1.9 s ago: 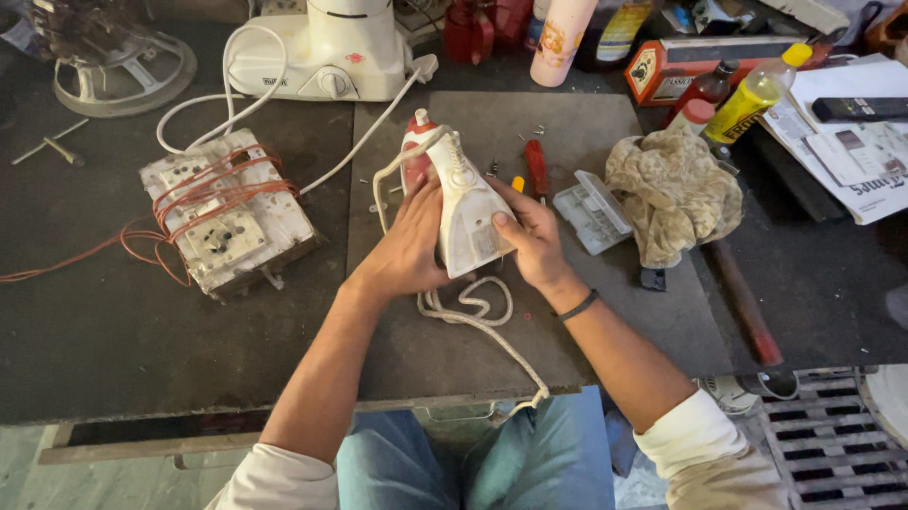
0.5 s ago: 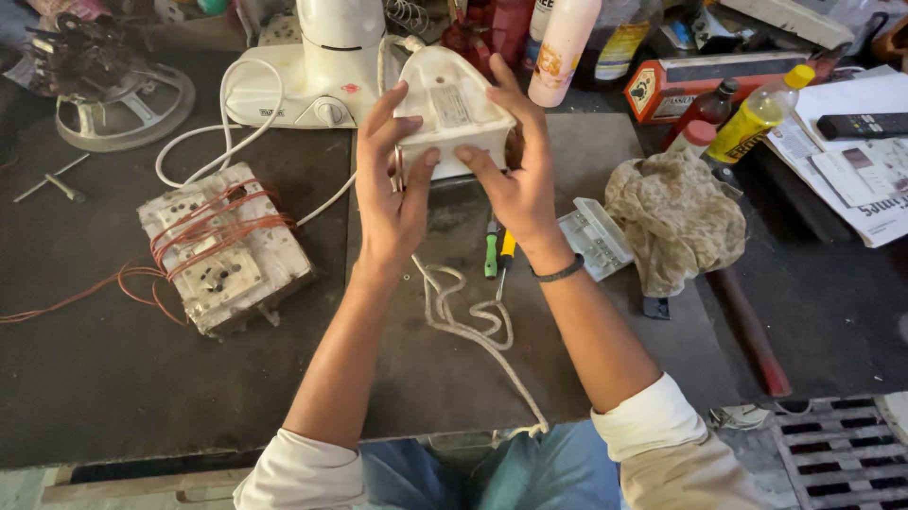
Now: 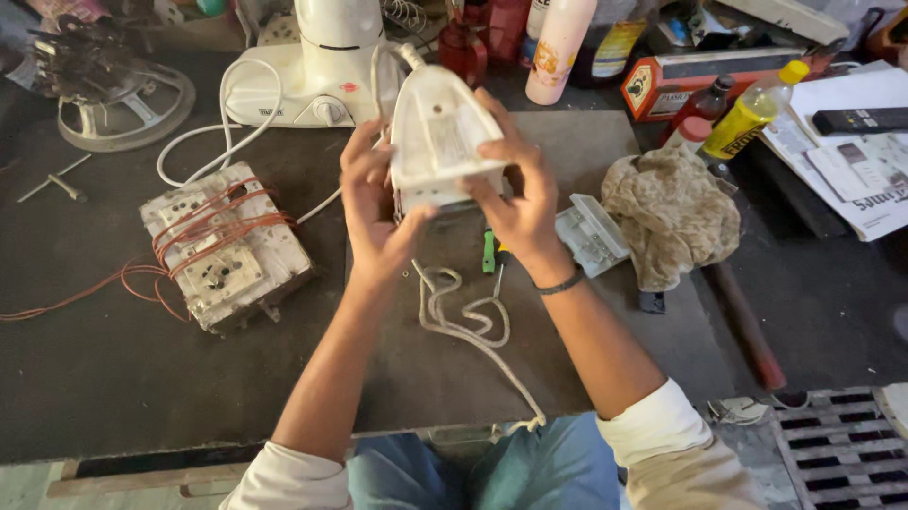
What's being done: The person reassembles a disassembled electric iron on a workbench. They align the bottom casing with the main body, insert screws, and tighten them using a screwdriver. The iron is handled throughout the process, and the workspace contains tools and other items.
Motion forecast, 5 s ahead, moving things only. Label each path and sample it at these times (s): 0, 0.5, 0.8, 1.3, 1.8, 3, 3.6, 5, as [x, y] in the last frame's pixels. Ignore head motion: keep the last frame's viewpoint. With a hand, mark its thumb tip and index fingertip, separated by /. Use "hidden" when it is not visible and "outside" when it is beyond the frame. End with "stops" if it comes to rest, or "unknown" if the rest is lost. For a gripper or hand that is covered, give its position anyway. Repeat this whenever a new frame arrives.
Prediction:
white and red electric iron: [440, 139] [437, 190] [433, 224] [433, 234] [403, 217] [348, 200] [343, 204] [369, 205]
left hand: [431, 198]/[397, 153] [413, 235]/[427, 183] [424, 277]/[420, 194] [439, 283]/[438, 221] [407, 283]/[401, 216] [347, 250]/[333, 201] [345, 250]/[330, 202] [372, 244]/[360, 199]
right hand: [457, 180]/[486, 147] [457, 247]/[483, 222] [470, 274]/[467, 252] [467, 293]/[468, 289] [483, 269]/[498, 213] [478, 202]/[480, 192] [483, 203]/[476, 193] [506, 198]/[505, 187]

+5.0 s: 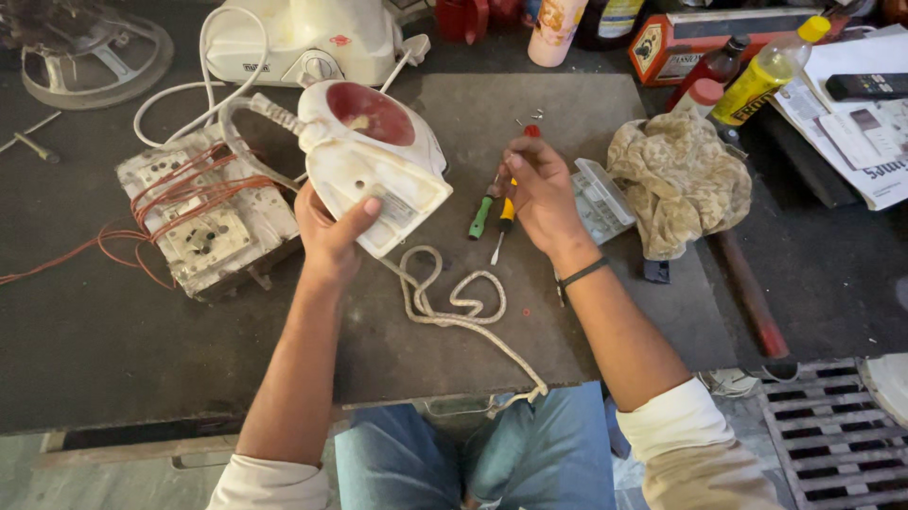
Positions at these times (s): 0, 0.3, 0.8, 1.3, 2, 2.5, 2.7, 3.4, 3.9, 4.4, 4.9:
white and red electric iron: [370, 163] [364, 160] [360, 161] [389, 174] [392, 177] [386, 175] [394, 177] [424, 183] [428, 174] [429, 163] [429, 153]
left hand: [374, 204]/[360, 157] [364, 202]/[351, 156] [361, 202]/[349, 155] [400, 210]/[388, 164] [401, 210]/[391, 164] [399, 208]/[387, 161] [406, 211]/[391, 162] [449, 238]/[439, 181] [456, 231]/[446, 171] [452, 224]/[437, 161] [441, 200]/[421, 192]
right hand: [513, 161]/[512, 149] [490, 170]/[488, 169] [454, 211]/[455, 201] [500, 289]/[492, 282] [471, 275]/[466, 270] [410, 245]/[403, 209] [405, 240]/[397, 201] [486, 168]/[485, 161] [482, 167]/[481, 160] [479, 169]/[480, 162] [479, 181]/[480, 176]

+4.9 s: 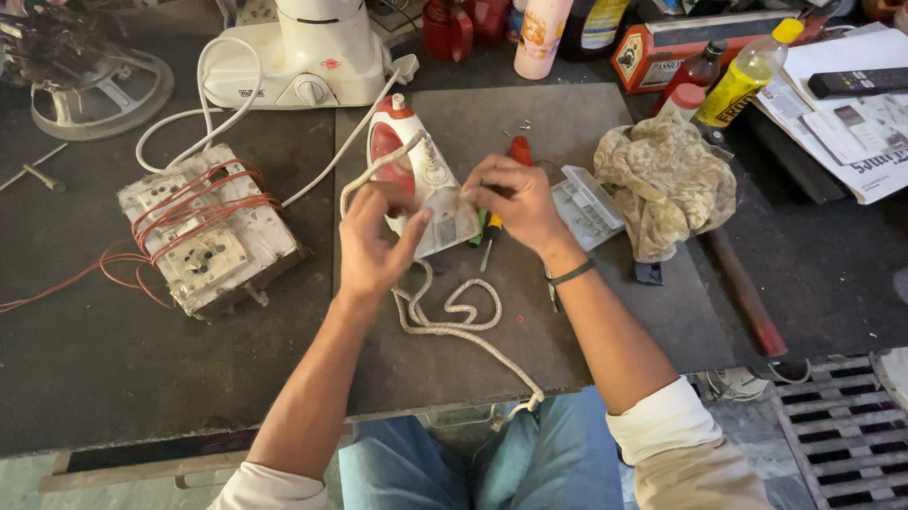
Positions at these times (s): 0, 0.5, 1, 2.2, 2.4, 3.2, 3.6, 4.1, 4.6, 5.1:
left hand: [427, 216]/[408, 210] [437, 228]/[436, 222] [425, 220]/[431, 213] [431, 229]/[434, 221] [433, 229]/[436, 222] [434, 237]/[437, 232] [434, 240]/[437, 231] [409, 212]/[418, 217] [432, 229]/[403, 165] [438, 230]/[402, 169]
right hand: [464, 197]/[465, 192] [449, 228]/[443, 213] [450, 225]/[438, 203] [447, 234]/[449, 222] [447, 236]/[451, 220] [448, 246]/[450, 223] [448, 240]/[445, 225] [458, 226]/[458, 214] [455, 230]/[451, 217] [451, 223]/[452, 213]

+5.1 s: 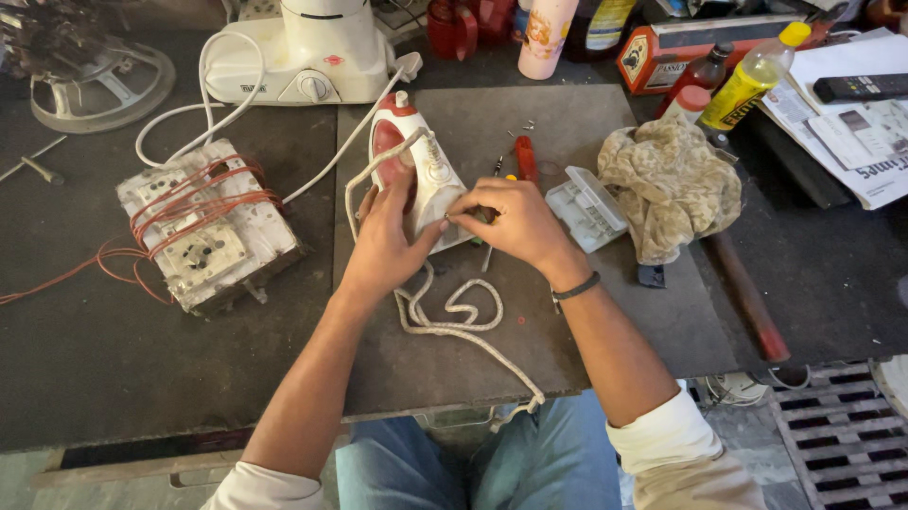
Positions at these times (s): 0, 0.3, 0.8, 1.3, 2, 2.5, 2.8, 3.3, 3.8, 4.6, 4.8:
green-handled screwdriver: [498, 167] [498, 167] [498, 167] [498, 167] [498, 167] [498, 167] hidden hidden hidden [481, 219] [482, 217]
right hand: [455, 220]/[456, 210] [453, 218]/[458, 209] [454, 223]/[453, 211] [453, 219]/[458, 206] [451, 214]/[462, 206] [444, 213]/[460, 206] [448, 215]/[460, 207] [444, 213]/[465, 209] [448, 214]/[467, 209] [490, 231]/[473, 217] [491, 236]/[472, 220]

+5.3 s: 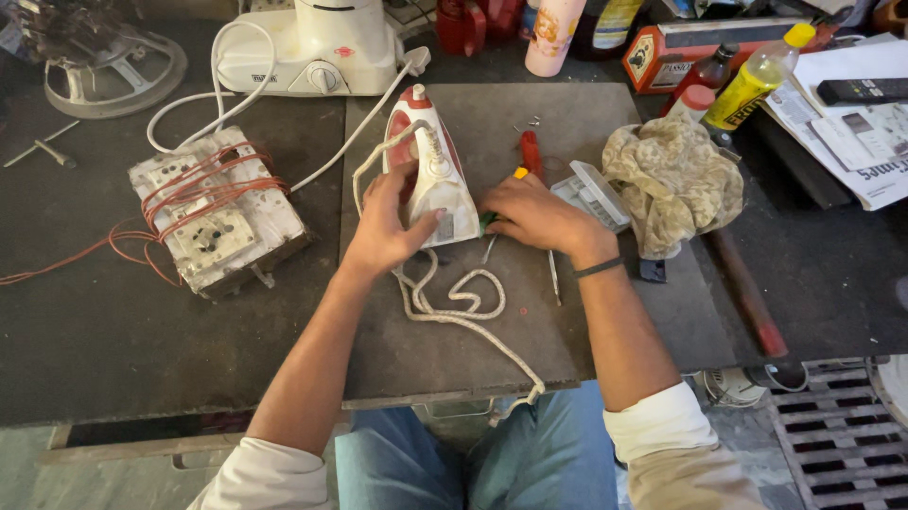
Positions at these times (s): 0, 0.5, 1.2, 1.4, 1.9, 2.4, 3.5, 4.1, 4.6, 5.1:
green-handled screwdriver: [490, 215] [495, 205] [483, 268] [466, 283] [471, 277] [468, 280] [467, 277] [463, 275] [470, 281] [459, 287]
left hand: [437, 217]/[416, 165] [435, 216]/[416, 165] [445, 220]/[427, 167] [443, 222]/[427, 169] [442, 223]/[428, 169] [442, 222]/[427, 168] [442, 222]/[425, 169] [433, 233]/[418, 167] [444, 260]/[459, 248] [441, 254]/[446, 228]
right hand: [490, 232]/[479, 214] [501, 214]/[487, 196] [481, 299]/[482, 311] [466, 315]/[470, 333] [467, 311]/[473, 323] [465, 312]/[470, 327] [456, 310]/[473, 321] [448, 318]/[466, 310] [466, 296]/[472, 295] [462, 324]/[458, 321]

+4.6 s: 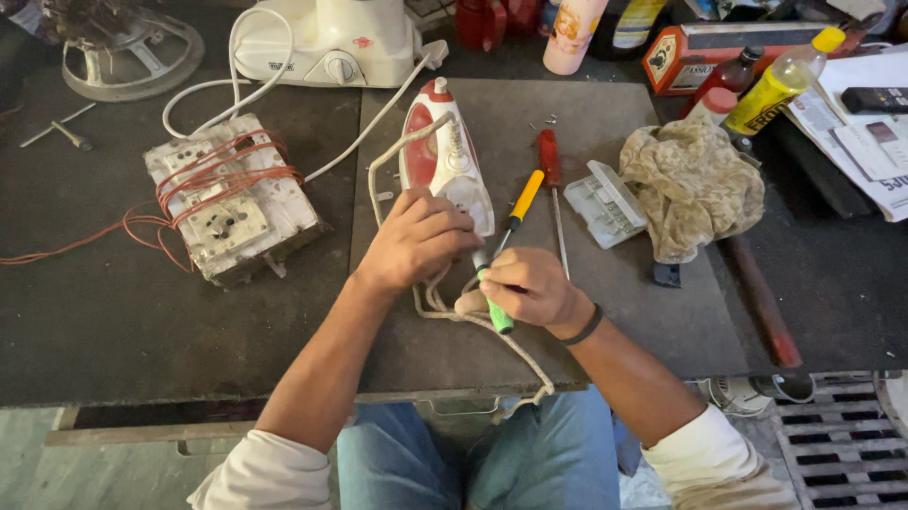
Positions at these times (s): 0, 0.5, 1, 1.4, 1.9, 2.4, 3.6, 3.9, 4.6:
white and red electric iron: [445, 160] [445, 160] [447, 162] [446, 162] [444, 161] [442, 161] [445, 154] [432, 151] [436, 144]
green-handled screwdriver: [485, 273] [475, 278] [475, 269] [477, 264] [470, 271] [475, 266] [500, 244] [513, 215] [490, 221]
left hand: [458, 251]/[475, 239] [456, 245]/[463, 219] [434, 176]/[435, 137] [438, 175]/[449, 154] [439, 173]/[451, 156] [439, 174]/[452, 160] [447, 161]/[453, 135] [423, 147]/[425, 118] [434, 149]/[438, 123]
right hand: [479, 288]/[486, 288] [475, 316]/[472, 313] [468, 306]/[467, 315] [475, 311]/[471, 309] [471, 320]/[467, 314] [461, 304]/[474, 310] [499, 261]/[514, 264] [518, 229]/[534, 231] [489, 235]/[507, 249]

